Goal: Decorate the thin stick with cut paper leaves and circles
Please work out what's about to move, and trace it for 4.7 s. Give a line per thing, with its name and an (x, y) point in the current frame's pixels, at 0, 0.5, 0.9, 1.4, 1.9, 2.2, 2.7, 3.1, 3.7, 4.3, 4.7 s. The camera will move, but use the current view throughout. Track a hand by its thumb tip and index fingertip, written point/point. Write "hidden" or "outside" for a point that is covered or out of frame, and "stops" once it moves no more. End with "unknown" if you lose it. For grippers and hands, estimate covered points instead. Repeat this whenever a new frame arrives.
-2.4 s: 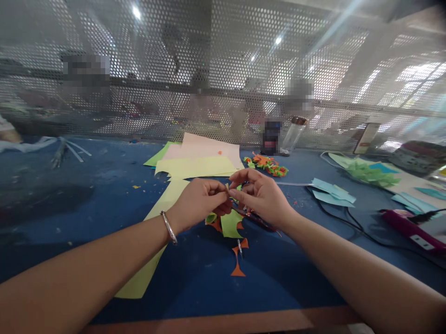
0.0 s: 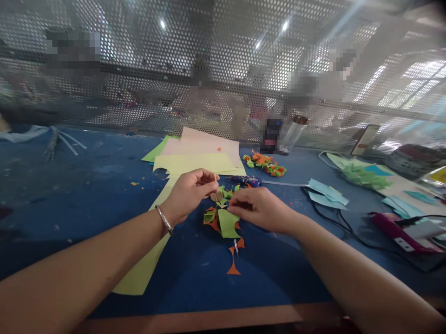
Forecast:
thin stick: (217, 181) (213, 178) (213, 177) (213, 181) (198, 166) (192, 161) (200, 166) (206, 172) (220, 182) (224, 189) (225, 192)
green paper offcut: (228, 224) (228, 224) (228, 224) (228, 224) (213, 196) (200, 187) (200, 187) (200, 187) hidden hidden hidden
thin blue brush with silver tip: (236, 245) (236, 245) (236, 245) (236, 245) (236, 245) (236, 245) (236, 245) (224, 244) (262, 173) (252, 177) (252, 180)
left hand: (220, 185)/(218, 182) (216, 182)/(213, 180) (216, 181)/(215, 179) (217, 183)/(215, 181) (201, 167)/(198, 164) (196, 164)/(192, 161) (203, 169)/(201, 166) (209, 177)/(208, 175) (226, 187)/(225, 185) (229, 187)/(226, 189) (225, 180)/(226, 191)
right hand: (231, 210)/(234, 214) (247, 201)/(253, 205) (239, 217)/(242, 217) (226, 238)/(239, 231) (222, 200)/(224, 201) (227, 219)/(226, 216) (234, 229)/(231, 233) (225, 230)/(223, 232) (263, 167)/(266, 166) (255, 170)/(259, 171) (255, 172)/(258, 174)

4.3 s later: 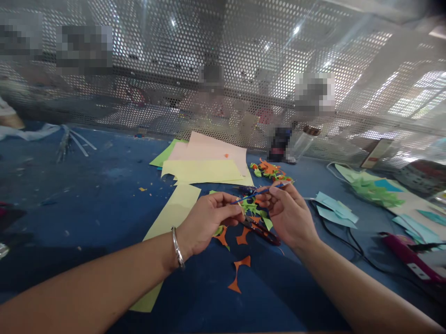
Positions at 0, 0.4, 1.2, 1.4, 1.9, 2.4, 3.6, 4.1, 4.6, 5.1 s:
thin blue brush with silver tip: (265, 192) (265, 194) (272, 194) (273, 194) (277, 201) (275, 202) (279, 206) stops
left hand: (244, 205)/(241, 206) (240, 197)/(241, 210) (242, 199)/(240, 207) (242, 200)/(240, 210) (241, 206)/(239, 208) (244, 207)/(242, 202) (244, 208)/(239, 200) (246, 216)/(238, 210) (245, 216)/(240, 211) (243, 210)/(241, 208)
right hand: (271, 188)/(275, 189) (271, 190)/(274, 192) (273, 192)/(278, 193) (273, 192)/(277, 194) (266, 194)/(266, 203) (261, 198)/(262, 207) (265, 204)/(264, 212) (264, 206)/(264, 214) (263, 207)/(263, 215) (265, 205)/(267, 215)

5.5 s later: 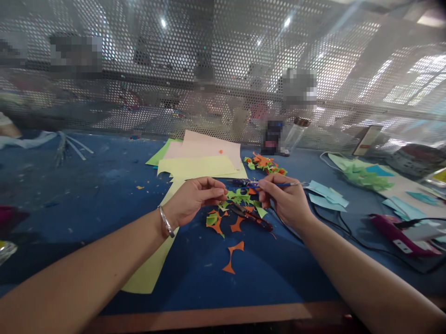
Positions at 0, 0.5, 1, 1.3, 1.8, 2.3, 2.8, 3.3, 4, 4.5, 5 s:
thin blue brush with silver tip: (272, 186) (269, 190) (269, 191) (268, 191) (268, 191) (269, 192) (272, 196) (273, 211) (270, 217) (257, 226) (234, 243)
left hand: (226, 191)/(224, 189) (228, 192)/(226, 190) (228, 193)/(226, 190) (228, 193)/(226, 190) (228, 193)/(226, 189) (229, 193)/(227, 190) (230, 195)/(226, 183) (229, 192)/(223, 184) (227, 190)/(222, 184) (224, 189)/(217, 183) (232, 197)/(226, 191)
right hand: (259, 182)/(262, 193) (255, 187)/(259, 199) (256, 187)/(259, 198) (256, 187)/(259, 198) (256, 187)/(260, 199) (255, 187)/(258, 198) (253, 192)/(254, 201) (250, 202)/(249, 207) (250, 207)/(249, 209) (242, 221)/(246, 223) (242, 213)/(237, 209)

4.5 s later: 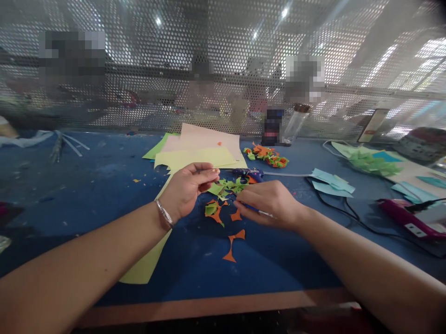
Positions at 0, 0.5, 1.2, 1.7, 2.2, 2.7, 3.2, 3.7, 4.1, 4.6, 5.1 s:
thin stick: (217, 172) (226, 180) (225, 182) (226, 183) (227, 186) (225, 186) (225, 186) (223, 179) (219, 178) (225, 184) (224, 184)
thin blue brush with silver tip: (255, 210) (232, 230) stops
left hand: (220, 173)/(212, 168) (228, 182)/(222, 176) (237, 187)/(230, 181) (237, 189)/(233, 183) (236, 189)/(232, 186) (237, 191)/(231, 186) (238, 192)/(230, 186) (227, 181)/(222, 178) (226, 181)/(220, 176) (235, 189)/(230, 181) (234, 191)/(231, 183)
right hand: (239, 206)/(244, 209) (239, 198)/(235, 194) (240, 194)/(233, 189) (241, 193)/(235, 191) (240, 192)/(233, 190) (240, 193)/(234, 191) (239, 192)/(235, 190) (258, 179)/(261, 181) (261, 181)/(265, 183) (238, 193)/(234, 189) (239, 193)/(234, 191)

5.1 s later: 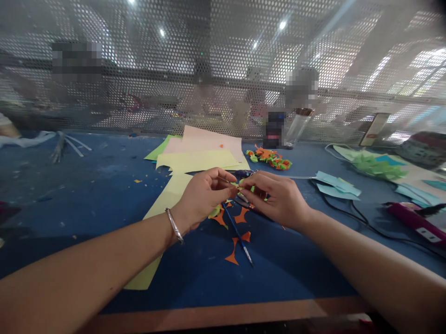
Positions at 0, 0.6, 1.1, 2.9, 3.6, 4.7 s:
thin stick: (229, 183) (228, 183) (231, 186) hidden (239, 183) hidden
green paper leaf: (215, 212) (215, 212) (215, 212) (215, 212) (215, 212) (216, 203)
left hand: (240, 190)/(236, 182) (241, 191)/(236, 183) (244, 193)/(238, 185) (248, 186)/(260, 179) (246, 190)/(243, 182) (215, 197)/(214, 200)

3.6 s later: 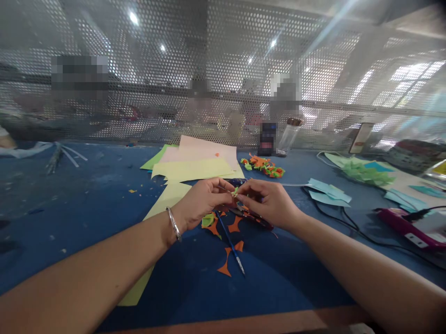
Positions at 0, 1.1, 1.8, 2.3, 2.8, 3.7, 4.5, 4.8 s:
green paper leaf: (208, 221) (210, 213) (226, 192) (229, 193) (229, 193) (235, 192) stops
left hand: (237, 200)/(235, 192) (208, 208)/(207, 210) (231, 197)/(233, 192) (234, 199)/(237, 195) (233, 198)/(236, 197) (235, 191)/(235, 187) (233, 196)/(230, 191) (234, 192)/(229, 189)
right hand: (239, 199)/(237, 200) (239, 216)/(236, 218) (234, 202)/(235, 204) (236, 201)/(236, 204) (236, 201)/(236, 203) (241, 195)/(240, 200) stops

